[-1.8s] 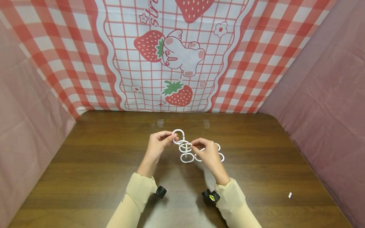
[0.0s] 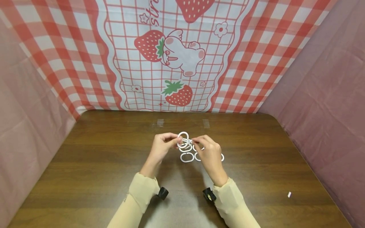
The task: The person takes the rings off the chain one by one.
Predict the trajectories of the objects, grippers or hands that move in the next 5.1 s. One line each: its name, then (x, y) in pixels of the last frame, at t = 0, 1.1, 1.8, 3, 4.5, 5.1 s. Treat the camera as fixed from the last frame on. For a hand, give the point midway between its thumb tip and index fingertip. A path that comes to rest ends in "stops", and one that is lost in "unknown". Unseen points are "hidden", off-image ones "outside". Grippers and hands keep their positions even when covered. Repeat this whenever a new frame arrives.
white plastic ring: (183, 139) (174, 147) (173, 149) hidden hidden (174, 149)
white plastic ring: (184, 146) (197, 144) (197, 144) (191, 145) (186, 146) (185, 146)
white plastic ring: (187, 141) (194, 137) (194, 138) (191, 139) (190, 143) (188, 150)
left hand: (184, 138) (177, 144) (176, 144) (193, 148) (187, 145) (185, 144)
right hand: (196, 140) (204, 138) (204, 138) (201, 140) (200, 142) (197, 147)

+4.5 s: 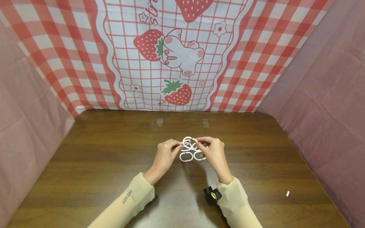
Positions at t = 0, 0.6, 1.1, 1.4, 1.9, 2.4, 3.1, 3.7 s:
white plastic ring: (186, 145) (184, 145) (183, 145) (182, 146) (179, 154) (173, 160) stops
white plastic ring: (190, 142) (188, 150) (188, 152) (189, 151) (200, 147) (210, 147) (212, 154) (212, 165)
left hand: (186, 144) (185, 143) (184, 143) (182, 145) (180, 154) (175, 159) (174, 158) (170, 152)
right hand: (199, 141) (197, 146) (197, 147) (198, 146) (209, 143) (218, 143) (219, 150) (218, 161)

